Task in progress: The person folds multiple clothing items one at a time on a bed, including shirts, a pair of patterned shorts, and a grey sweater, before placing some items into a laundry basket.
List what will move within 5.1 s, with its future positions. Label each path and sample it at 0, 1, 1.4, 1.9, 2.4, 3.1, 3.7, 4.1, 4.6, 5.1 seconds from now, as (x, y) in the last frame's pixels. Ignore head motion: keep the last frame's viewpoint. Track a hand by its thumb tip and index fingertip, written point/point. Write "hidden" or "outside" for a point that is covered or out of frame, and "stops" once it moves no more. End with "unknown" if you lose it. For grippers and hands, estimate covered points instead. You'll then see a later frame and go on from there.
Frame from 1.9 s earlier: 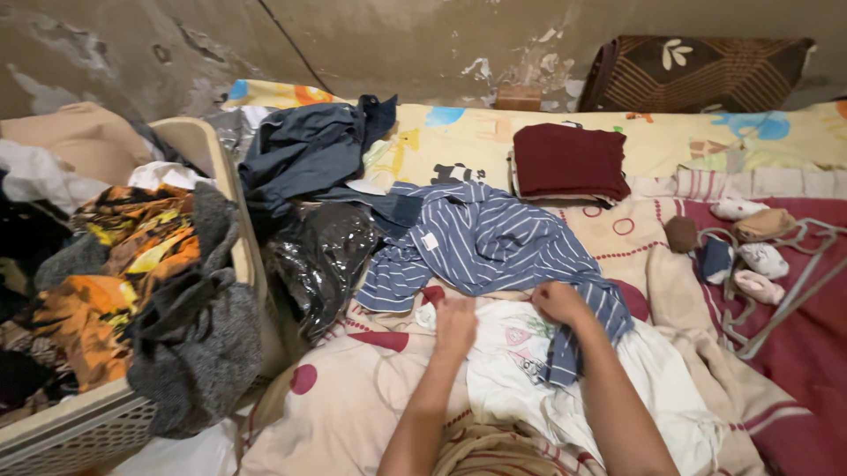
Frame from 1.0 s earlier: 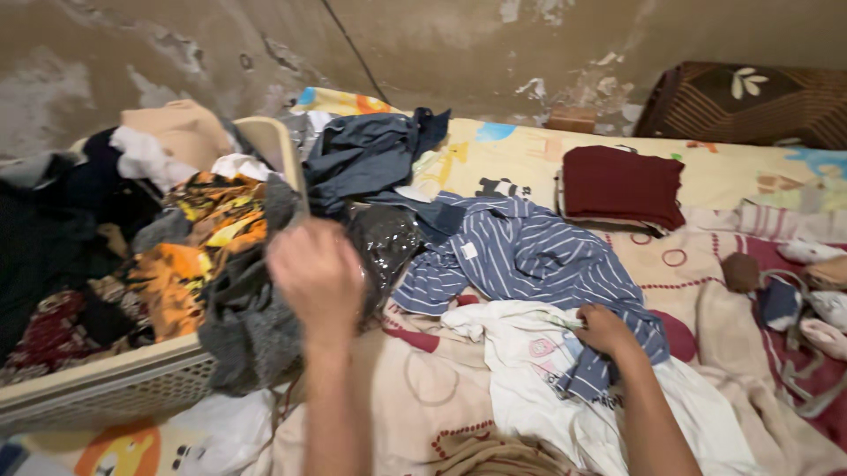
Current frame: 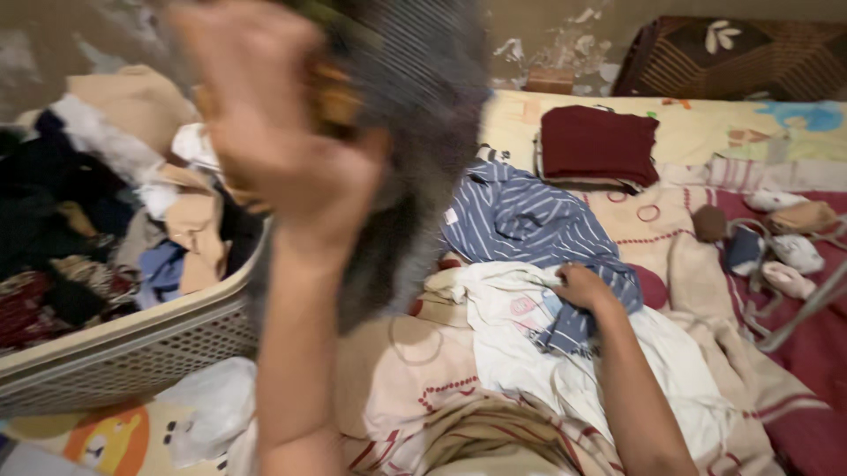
orange tropical-print shorts: (311, 112) (472, 253) (471, 256) (491, 263) (472, 266) (517, 300) (506, 352) (517, 278) (521, 317) (574, 359)
grey knit sweater: (397, 172) (513, 307) stops
left hand: (363, 82)/(314, 50) (485, 283)/(471, 282) (472, 281)/(474, 283) (454, 266)/(461, 261) (559, 270)/(554, 269) (461, 251)/(464, 248) (511, 340)/(516, 334) (425, 253)/(445, 251) (487, 263)/(484, 245) (604, 439)/(607, 428)
right hand: (553, 289)/(558, 275) (514, 277)/(513, 250) (511, 282)/(503, 262) (540, 263)/(535, 256) (499, 271)/(487, 266) (509, 296)/(499, 278) (525, 358)/(513, 345) (660, 254)/(657, 251) (588, 266)/(573, 263) (528, 302)/(518, 294)

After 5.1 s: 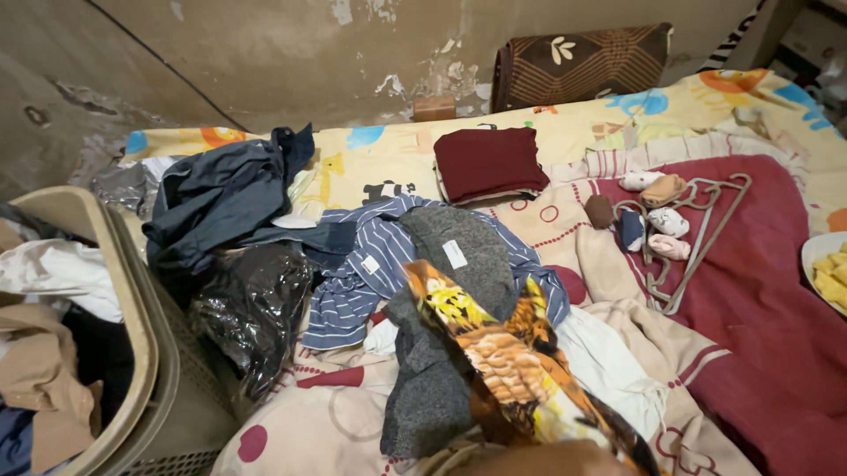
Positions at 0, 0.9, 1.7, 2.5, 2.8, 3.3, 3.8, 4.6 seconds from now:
orange tropical-print shorts: (516, 364) (415, 301) (455, 301) (434, 287) (431, 294) (439, 213) (503, 202) (441, 213)
left hand: (564, 438)/(563, 425) (431, 321)/(430, 312) (412, 313)/(412, 313) (421, 384)/(396, 367) (436, 414)/(432, 400) (335, 208)/(340, 212) (329, 171)/(325, 161) (310, 168)/(288, 146)
right hand: (458, 323)/(446, 317) (500, 271)/(489, 253) (525, 251)/(519, 252) (523, 320)/(522, 318) (516, 314)/(509, 315) (585, 97)/(564, 106) outside (610, 69)/(644, 52)

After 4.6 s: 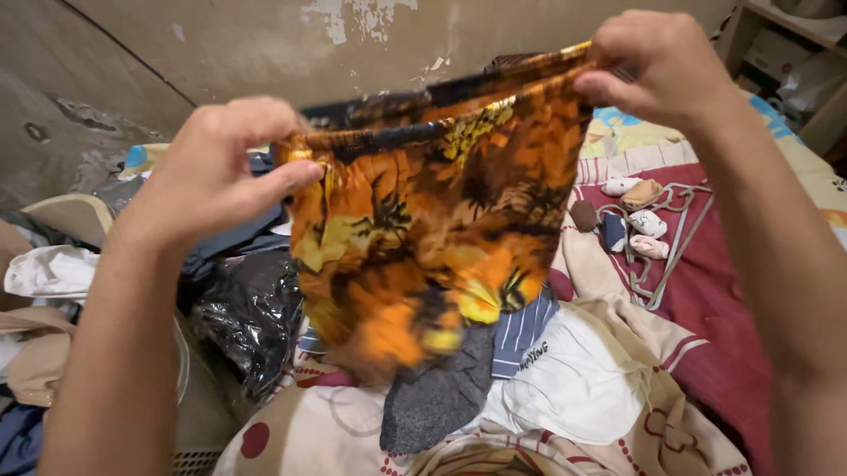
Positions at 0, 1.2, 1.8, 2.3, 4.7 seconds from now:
orange tropical-print shorts: (430, 212) (423, 213) (421, 184) (433, 214) (454, 208)
left hand: (312, 171)/(292, 151) (217, 154)/(251, 141) (273, 120)/(257, 93) (285, 107)/(283, 74) (319, 290)/(305, 276)
right hand: (575, 83)/(603, 68) (590, 58)/(579, 37) (615, 31)/(621, 8) (588, 47)/(586, 47) (634, 52)/(632, 41)

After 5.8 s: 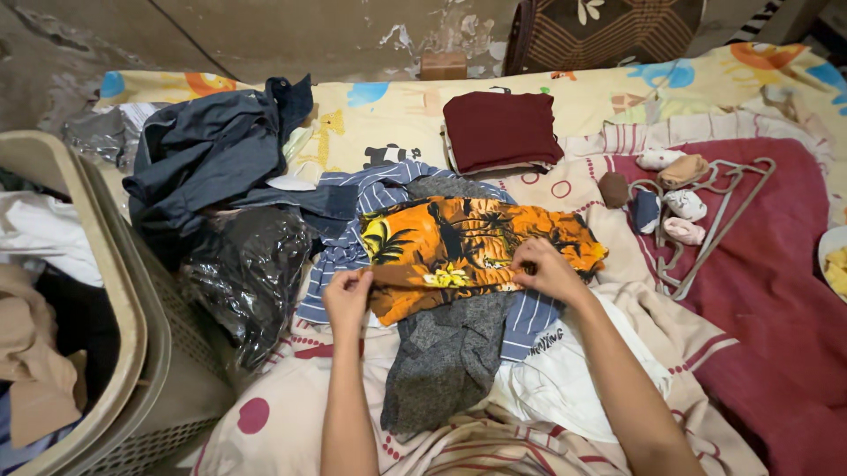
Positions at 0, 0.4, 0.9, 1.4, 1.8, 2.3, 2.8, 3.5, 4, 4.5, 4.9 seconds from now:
left hand: (370, 277)/(362, 281) (360, 272)/(355, 272) (369, 281)/(371, 266) (375, 289)/(366, 254) (374, 286)/(367, 259) (368, 284)/(369, 279) (393, 307)/(384, 292) (375, 296)/(372, 292) (371, 292)/(363, 290) (369, 296)/(359, 293) (365, 297)/(358, 292)
right hand: (515, 280)/(516, 268) (516, 255)/(518, 253) (520, 244)/(517, 243) (508, 260)/(505, 246) (503, 267)/(507, 262) (521, 256)/(514, 257) (523, 262)/(521, 254) (554, 270)/(551, 261) (581, 255)/(584, 257) (571, 254)/(580, 255) (573, 251)/(577, 254)

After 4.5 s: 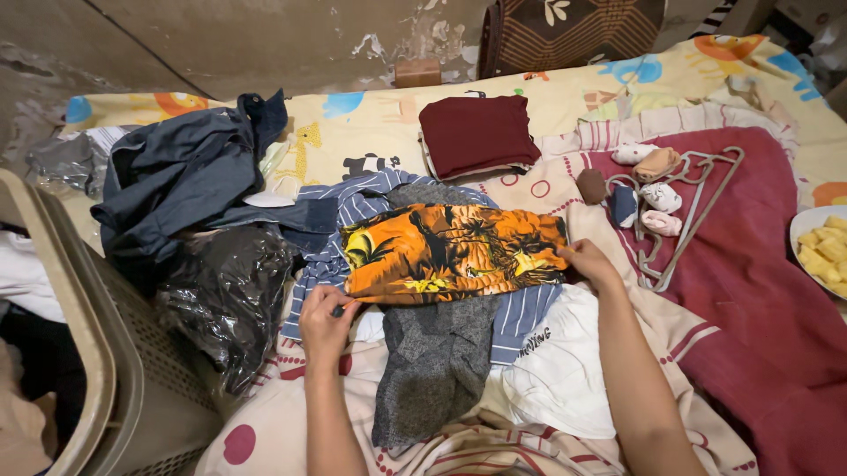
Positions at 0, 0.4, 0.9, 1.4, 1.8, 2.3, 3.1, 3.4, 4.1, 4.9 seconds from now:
orange tropical-print shorts: (453, 251) (454, 251) (453, 252) (461, 252) (460, 252) (460, 249) (459, 235) (477, 291) (471, 261) (460, 269)
left hand: (357, 304)/(347, 301) (353, 304)/(345, 300) (352, 305)/(351, 298) (350, 307)/(344, 301) (341, 303)/(335, 298) (328, 300)/(324, 295) (287, 280)/(280, 273) (261, 270)/(251, 261) (374, 329)/(375, 330) (390, 271)/(362, 276)
right hand: (557, 248)/(566, 248) (559, 244)/(563, 247) (562, 253)/(552, 235) (589, 224)/(584, 224) (601, 231)/(592, 221) (582, 247)/(585, 219) (639, 196)/(636, 191) (682, 166)/(677, 160) (617, 249)/(612, 244) (563, 248)/(579, 233)

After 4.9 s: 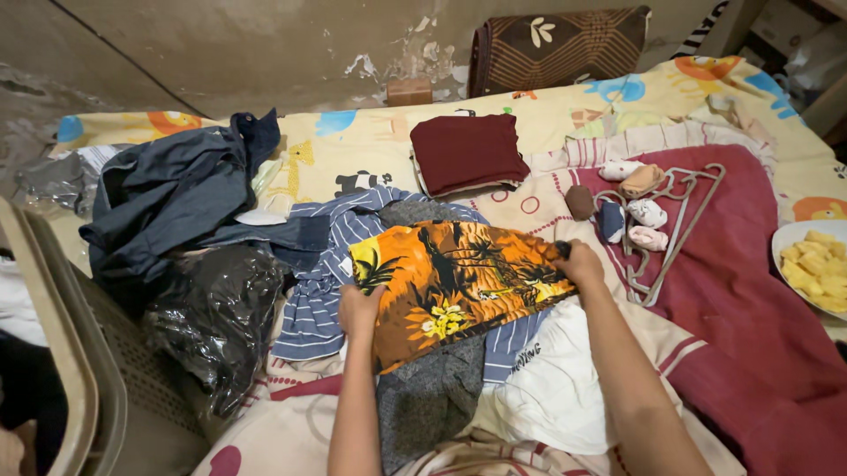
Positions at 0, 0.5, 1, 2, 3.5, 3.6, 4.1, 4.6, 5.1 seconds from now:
orange tropical-print shorts: (453, 284) (459, 282) (465, 202) (470, 278) (419, 285) (417, 288) (422, 291) (424, 286) (396, 290)
left hand: (382, 287)/(354, 292) (368, 274)/(364, 270) (314, 224)/(321, 225) (480, 320)/(485, 305) (447, 301)/(442, 281) (438, 295)/(426, 272) (430, 306)/(399, 280) (437, 306)/(421, 287) (424, 282)/(412, 279)
right hand: (554, 263)/(570, 248) (572, 249)/(577, 246) (619, 196)/(613, 182) (588, 259)/(600, 270) (470, 267)/(465, 255) (446, 282)/(439, 263) (457, 277)/(464, 249) (468, 275)/(483, 279) (434, 312)/(414, 290)

